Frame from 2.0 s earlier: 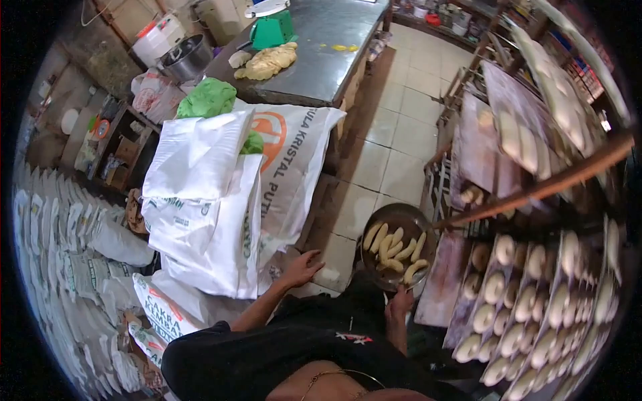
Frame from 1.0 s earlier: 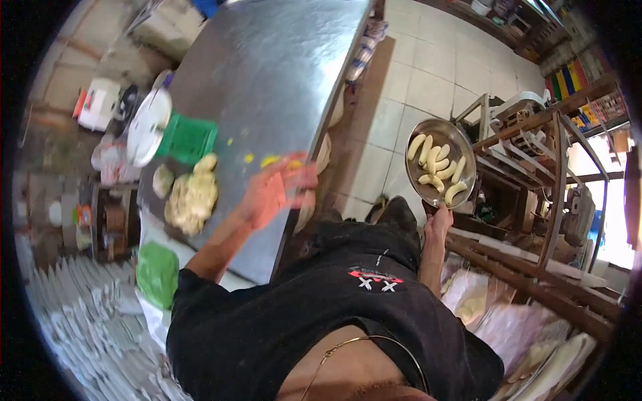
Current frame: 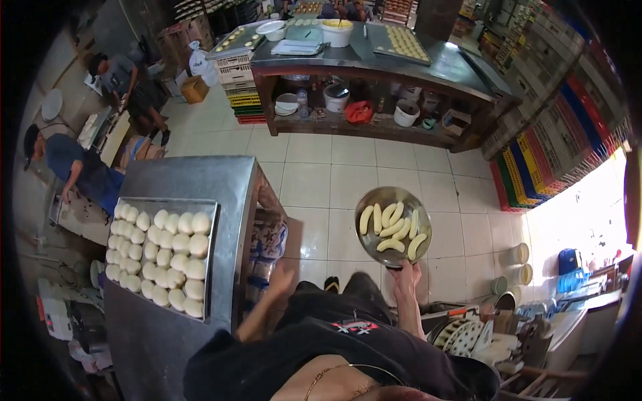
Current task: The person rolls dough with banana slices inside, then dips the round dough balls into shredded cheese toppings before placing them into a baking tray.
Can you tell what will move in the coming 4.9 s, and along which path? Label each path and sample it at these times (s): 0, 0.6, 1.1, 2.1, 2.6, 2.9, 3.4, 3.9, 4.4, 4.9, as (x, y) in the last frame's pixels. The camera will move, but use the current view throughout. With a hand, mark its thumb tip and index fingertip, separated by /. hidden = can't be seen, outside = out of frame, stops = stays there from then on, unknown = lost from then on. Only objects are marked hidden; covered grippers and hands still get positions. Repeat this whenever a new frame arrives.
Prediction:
round metal pan: (393, 227) (351, 68) (340, 51) (349, 46) stops
left hand: (290, 273)/(281, 262) (289, 180)/(281, 180) (243, 111)/(236, 110) (179, 139)/(178, 141) (167, 91)/(171, 97) (170, 84)/(175, 87) (195, 53)/(198, 55) (249, 23)/(253, 20) (283, 21)/(288, 21) (313, 18)/(317, 19)
right hand: (400, 257)/(403, 248) (370, 94)/(370, 96) (355, 74)/(353, 80) (232, 110)/(238, 112) (188, 67)/(194, 74) (190, 61)/(200, 68) (210, 47)/(212, 55) (245, 16)/(249, 18) (274, 19)/(276, 22) (313, 22)/(312, 25)

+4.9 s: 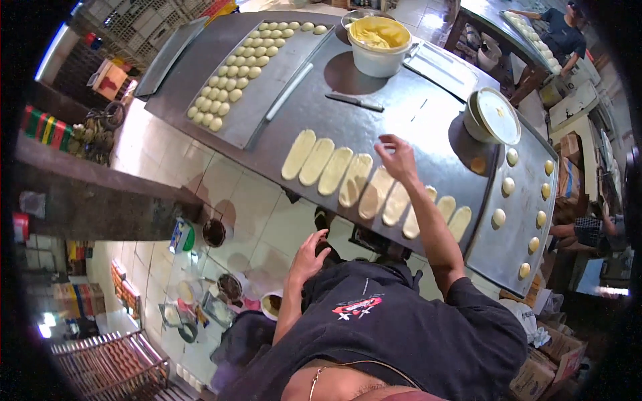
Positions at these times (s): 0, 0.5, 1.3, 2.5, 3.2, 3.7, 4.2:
round metal pan: (355, 20) (355, 20) (356, 12) (383, 113) (397, 109) stops
white tub of margarine: (379, 45) (379, 45) (379, 42) (361, 51) stops
white rolling pin: (289, 91) (289, 91) (289, 91) (289, 91) (289, 91) (289, 91) (312, 95)
thin black cutter: (419, 107) (419, 107) hidden (457, 118) (432, 130) stops
peeled banana: hidden hidden hidden hidden (391, 124) (291, 174) (299, 174)
left hand: (329, 250)/(327, 230) (354, 65)/(348, 60) (343, 8)/(336, 7) (347, 118)/(350, 114) (286, 154)/(286, 150) (281, 162)/(284, 159) (312, 131)/(313, 127)
right hand: (375, 145)/(380, 139) (427, 69)/(427, 81) (407, 64)/(406, 67) (453, 140)/(454, 131) (392, 127)/(395, 122) (301, 184)/(298, 174) (331, 140)/(338, 142)

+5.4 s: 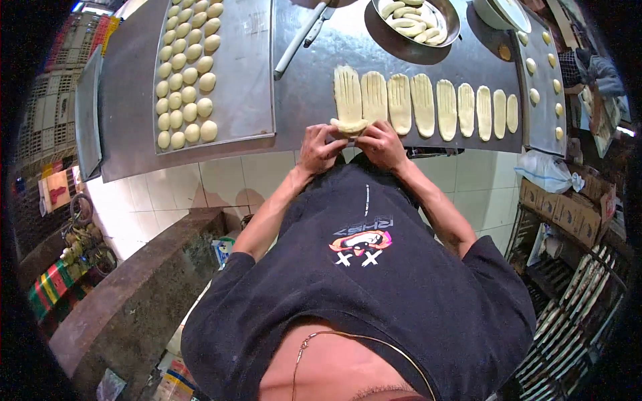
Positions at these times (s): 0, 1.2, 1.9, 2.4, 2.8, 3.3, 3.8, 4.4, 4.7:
scored dough strip: (347, 98) (347, 107) (345, 76) (346, 59) (333, 56) (339, 50) stops
peeled banana: (349, 125) (348, 144) (340, 78) (343, 59) (330, 56) (339, 50) stops
peeled banana: hidden hidden hidden hidden (438, 38) (431, 45) (424, 18) (372, 123) (368, 121)
left hand: (341, 143)/(345, 135) (342, 154)/(346, 135) (324, 38)/(317, 32) (286, 111)/(282, 101) (299, 88)/(296, 77) (328, 116)/(322, 104) (356, 135)/(348, 125) (361, 124)/(361, 116) (359, 76)/(343, 74)
right hand: (361, 142)/(355, 136) (358, 151)/(358, 140) (363, 41)/(367, 42) (352, 56)/(354, 55) (329, 70)/(333, 51) (418, 30)/(421, 25) (427, 21)/(431, 21) (385, 124)/(386, 115) (380, 73)/(385, 71)

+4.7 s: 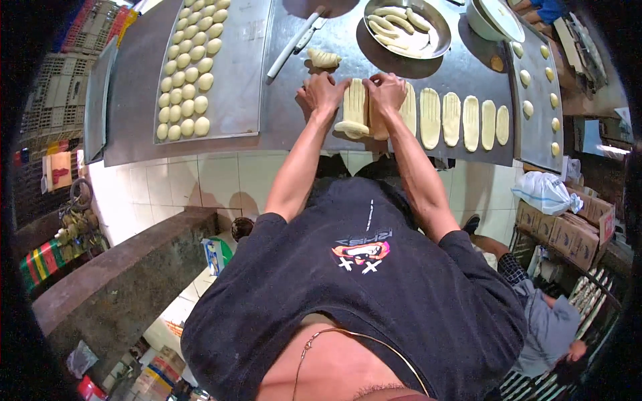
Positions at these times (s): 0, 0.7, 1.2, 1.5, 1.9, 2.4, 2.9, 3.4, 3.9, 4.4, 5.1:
scored dough strip: (323, 59) (323, 59) (323, 59) (323, 59) (323, 59) (323, 59) (323, 59) (323, 59) (319, 56) (320, 64) (326, 92)
scored dough strip: (355, 105) (351, 102) (353, 100) (353, 96) (354, 116) (354, 104) (350, 75) (354, 69) (359, 55) stops
peeled banana: (323, 59) (323, 59) (323, 59) (323, 59) (323, 59) (323, 59) (323, 59) (323, 59) (317, 55) (317, 63) (326, 92)
peeled banana: (351, 127) (351, 127) (352, 121) (354, 116) (353, 156) (356, 120) (350, 76) (353, 68) (359, 55) stops
left hand: (345, 84)/(330, 81) (341, 99)/(340, 96) (349, 129)/(351, 124) (349, 129)/(354, 114) (346, 164)/(354, 149) (350, 127)/(352, 111) (337, 46)/(326, 42) (291, 117)/(285, 113) (305, 88)/(298, 79) (300, 79)/(294, 71) (317, 101)/(320, 89)
right hand: (364, 81)/(371, 79) (358, 93)/(359, 91) (363, 126)/(361, 119) (361, 122)/(360, 111) (363, 162)/(363, 152) (364, 116)/(367, 108) (359, 57)/(364, 59) (354, 77)/(359, 63) (329, 68)/(327, 51) (332, 81)/(328, 63) (336, 102)/(334, 86)

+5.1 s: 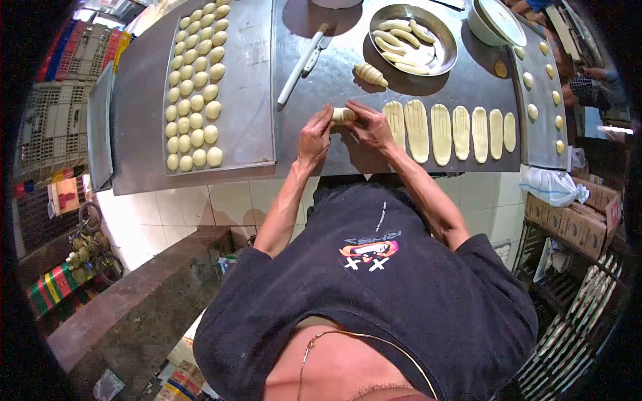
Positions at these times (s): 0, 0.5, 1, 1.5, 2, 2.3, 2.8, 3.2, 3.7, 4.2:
scored dough strip: (342, 116) (336, 117) (532, 139) (541, 143) stops
scored dough strip: (370, 74) (370, 74) (370, 74) (370, 74) (370, 74) (370, 74) (351, 78) (495, 104) (547, 142) (552, 149)
peeled banana: (342, 116) (334, 116) (531, 139) (539, 142) stops
peeled banana: (370, 74) (370, 74) (370, 74) (370, 74) (370, 74) (370, 74) (442, 86) (494, 103) (547, 142) (552, 149)
left hand: (331, 123)/(334, 111) (325, 117)/(324, 109) (337, 130)/(329, 122) (311, 132)/(307, 129) (322, 134)/(316, 132) (335, 134)/(330, 130) (343, 140)/(338, 135) (331, 139)/(323, 133) (339, 125)/(328, 120) (402, 84)/(385, 75)
right hand: (351, 123)/(348, 107) (334, 127)/(332, 107) (514, 144)/(525, 131) (527, 152)/(532, 137) (518, 113)/(520, 103) (521, 108)/(526, 99) (346, 90)/(341, 78) (484, 115)/(485, 93) (537, 135)/(543, 125) (410, 68)/(408, 61)

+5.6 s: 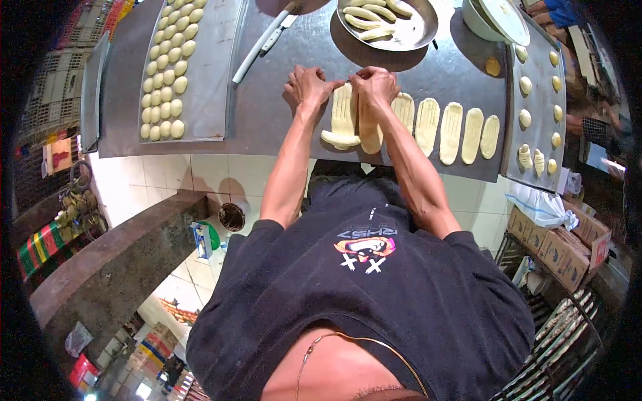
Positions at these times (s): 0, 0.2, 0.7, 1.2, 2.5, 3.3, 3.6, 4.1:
scored dough strip: (343, 113) (339, 113) (341, 112) (344, 104) (339, 130) (325, 90) (327, 102) (323, 97)
peeled banana: (340, 138) (340, 138) (336, 136) (340, 124) (332, 145) (326, 114) (329, 121) (329, 121)
left hand: (337, 84)/(320, 80) (337, 81)/(319, 76) (330, 157)/(334, 150) (337, 140)/(341, 124) (333, 153)/(334, 140) (323, 119)/(321, 99) (321, 81)/(317, 75) (317, 67)/(302, 63)
right hand: (345, 78)/(355, 77) (336, 78)/(352, 75) (348, 153)/(344, 150) (346, 121)/(345, 117) (342, 143)/(343, 126) (339, 110)/(337, 102) (328, 77)/(333, 70) (319, 67)/(332, 62)

